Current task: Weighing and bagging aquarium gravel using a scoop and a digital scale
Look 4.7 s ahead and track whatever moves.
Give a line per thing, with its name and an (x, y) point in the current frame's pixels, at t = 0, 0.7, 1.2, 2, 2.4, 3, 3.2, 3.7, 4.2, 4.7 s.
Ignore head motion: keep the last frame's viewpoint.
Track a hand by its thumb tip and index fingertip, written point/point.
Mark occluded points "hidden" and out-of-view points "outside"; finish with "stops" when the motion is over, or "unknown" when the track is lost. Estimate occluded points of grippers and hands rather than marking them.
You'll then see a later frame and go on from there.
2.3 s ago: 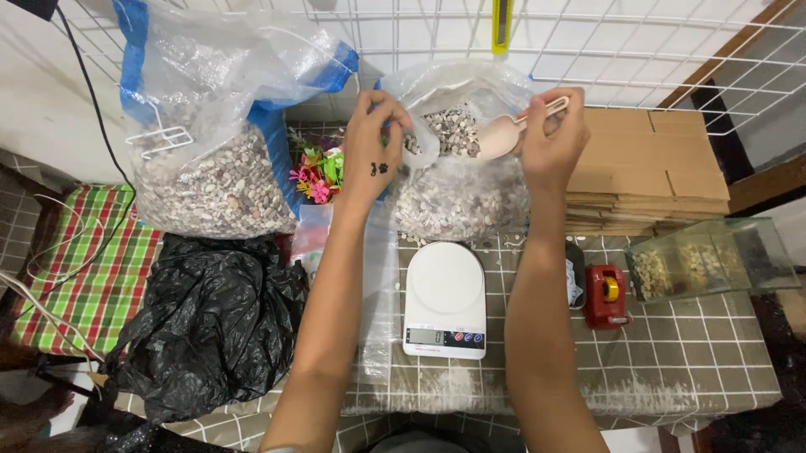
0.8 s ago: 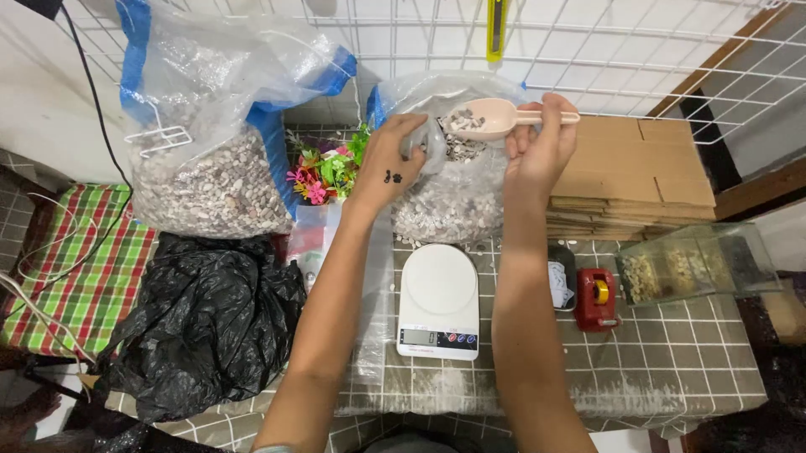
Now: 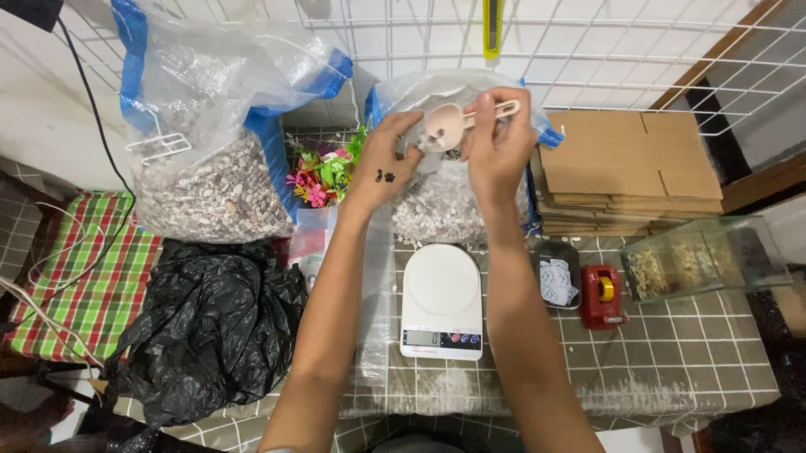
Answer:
pale pink plastic scoop: (458, 122) (479, 125) (471, 143) (520, 114) (489, 117) (493, 112) (473, 127) (468, 126) (435, 124) (449, 136)
small clear plastic bag of gravel: (422, 156) (400, 148) (403, 151) (431, 152) (433, 156) (427, 152) (409, 148) (385, 146) (391, 149) (393, 150)
left hand: (412, 144)/(423, 112) (373, 139)/(392, 107) (377, 143)/(398, 137) (413, 151)/(430, 123) (418, 151)/(430, 120) (411, 151)/(425, 120) (386, 144)/(406, 120) (357, 132)/(383, 106) (365, 132)/(391, 112) (366, 136)/(392, 115)
right hand: (491, 98)/(483, 96) (488, 106)/(489, 113) (499, 119)/(499, 128) (569, 102)/(567, 105) (536, 93)/(526, 92) (523, 92)/(519, 95) (502, 99)/(499, 101) (486, 110)/(485, 112) (464, 117)/(457, 116) (481, 116)/(480, 122)

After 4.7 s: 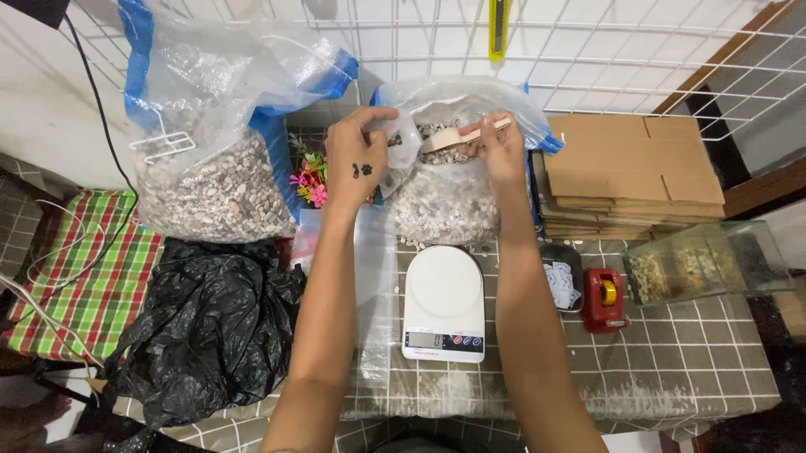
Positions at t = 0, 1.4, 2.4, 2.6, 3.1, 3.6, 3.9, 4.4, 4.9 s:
pale pink plastic scoop: (453, 136) (460, 128) (465, 123) (459, 133) (461, 118) (445, 114) (457, 130) (473, 141) (467, 151)
small clear plastic bag of gravel: (399, 148) (420, 160) (414, 154) stops
left hand: (372, 134)/(398, 114) (404, 145)/(423, 121) (387, 145)/(405, 122) (376, 141)/(398, 120) (375, 143)/(396, 125) (375, 145)/(394, 129) (377, 147)/(394, 131) (378, 144)/(395, 129) (384, 146)/(402, 131)
right hand: (486, 116)/(485, 122) (503, 94)/(495, 104) (494, 106)/(491, 107) (481, 112)/(480, 117) (479, 116)/(469, 112) (461, 124)/(452, 120) (478, 122)/(465, 127) (494, 101)/(486, 128) (488, 128)/(477, 135)

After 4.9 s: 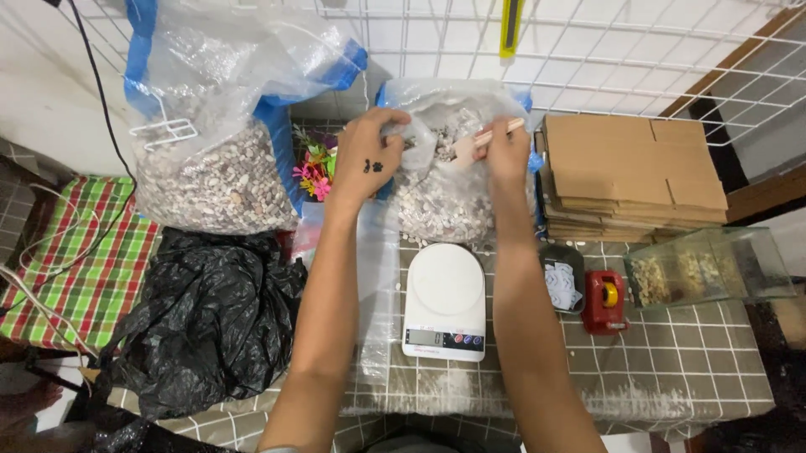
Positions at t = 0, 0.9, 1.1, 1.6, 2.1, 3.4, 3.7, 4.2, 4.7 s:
pale pink plastic scoop: (474, 146) (513, 120) (523, 110) (535, 104) (477, 117) (493, 121) (477, 131) (463, 138) (469, 126)
small clear plastic bag of gravel: (417, 148) (435, 146) (433, 145) (434, 145) (435, 153) (416, 157) (411, 159) (413, 157) (416, 153)
left hand: (392, 138)/(411, 122) (413, 143)/(437, 117) (412, 140)/(430, 114) (410, 139)/(428, 115) (417, 138)/(430, 116) (382, 141)/(412, 141) (377, 138)/(405, 139) (385, 137)/(410, 130) (394, 131)/(405, 130)
right hand: (496, 123)/(484, 129) (570, 102)/(549, 107) (588, 103)/(564, 106) (606, 105)/(581, 107) (526, 89)/(511, 105) (520, 99)/(518, 108) (500, 99)/(493, 113) (490, 118)/(484, 126) (519, 116)/(506, 121)

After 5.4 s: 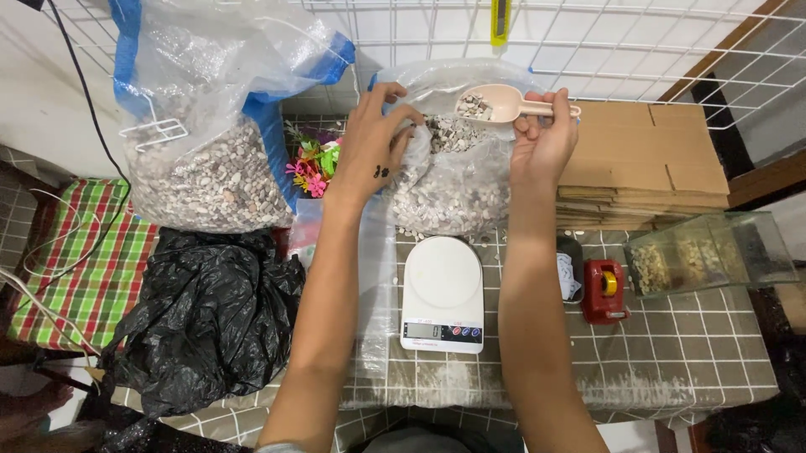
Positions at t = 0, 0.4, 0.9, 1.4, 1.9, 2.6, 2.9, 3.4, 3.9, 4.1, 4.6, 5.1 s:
pale pink plastic scoop: (509, 106) (503, 99) (452, 111) (458, 109) (440, 120) (462, 134) (463, 141) (466, 154) stops
small clear plastic bag of gravel: (414, 150) (408, 146) (411, 151) (416, 149) (418, 152) (420, 150) (431, 164) (476, 262) (449, 306) (443, 318) stops
flat empty clear plastic bags: (374, 282) (374, 282) (374, 282) (374, 282) (374, 282) (374, 282) (374, 282) (374, 282) (374, 282) (374, 282) (355, 302) (331, 332)
left hand: (407, 131)/(418, 123) (401, 136)/(406, 138) (393, 121)/(408, 106) (397, 121)/(414, 107) (393, 123)/(414, 109) (391, 129)/(429, 112) (400, 132)/(428, 118) (415, 118)/(439, 123) (445, 118)/(431, 133) (425, 108)/(447, 123) unknown
right hand: (562, 90)/(548, 99) (562, 83)/(547, 94) (501, 86)/(486, 98) (513, 81)/(492, 91) (464, 96)/(450, 108) (475, 107)/(483, 108) (449, 116)/(450, 113) (490, 186)/(488, 192) (462, 237)/(463, 243) (412, 282)/(391, 277) (364, 340)/(351, 331) (537, 171)/(531, 165)

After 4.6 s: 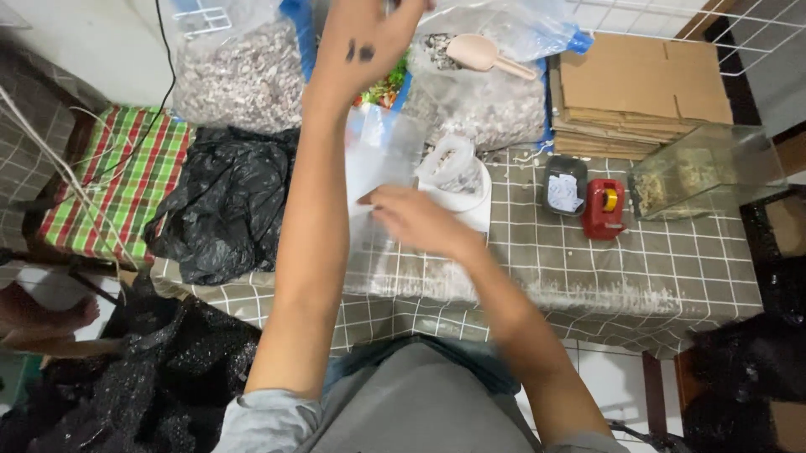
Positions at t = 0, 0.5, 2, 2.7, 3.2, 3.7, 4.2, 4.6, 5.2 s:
pale pink plastic scoop: (485, 55) (485, 55) (497, 167) (511, 165) (502, 152) (534, 120) (534, 104) (506, 169) (506, 170)
small clear plastic bag of gravel: (451, 167) (451, 167) (471, 183) (472, 179) (467, 172) (466, 168) (465, 168) (466, 177) (459, 174)
flat empty clear plastic bags: (373, 195) (351, 199) stops
right hand: (381, 216)/(370, 209) (549, 69)/(544, 60) (515, 167)/(505, 157) (529, 157)/(516, 158) (528, 146)/(513, 145) (567, 114)/(551, 112) (553, 115)/(551, 103) (530, 166)/(513, 162) (525, 166)/(513, 169)

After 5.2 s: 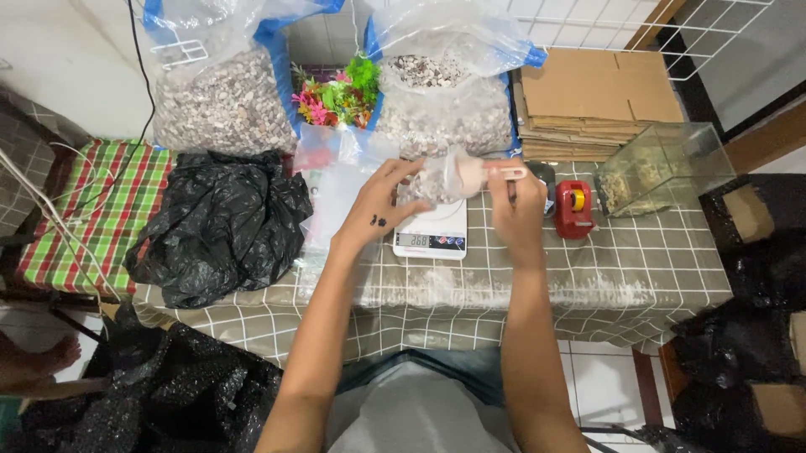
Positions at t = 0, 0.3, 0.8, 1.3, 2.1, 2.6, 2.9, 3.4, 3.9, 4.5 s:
pale pink plastic scoop: (476, 174) (479, 175) (467, 165) (506, 121) (495, 163) (474, 170) (469, 158) (477, 162) (471, 75) (507, 154)
left hand: (428, 206)/(424, 165) (425, 202)/(425, 169) (425, 191)/(446, 152) (415, 147)/(416, 169) (407, 156)/(422, 145) (439, 200)/(436, 138) (441, 197)/(439, 138) (434, 190)/(442, 167) (411, 161)/(417, 159) (404, 157)/(412, 152)
right hand: (492, 169)/(483, 172) (498, 164)/(486, 169) (495, 155)/(478, 156) (537, 115)/(522, 116) (537, 152)/(514, 154) (495, 156)/(478, 162) (493, 146)/(471, 154) (511, 151)/(489, 156) (478, 98)/(478, 75) (552, 147)/(530, 148)

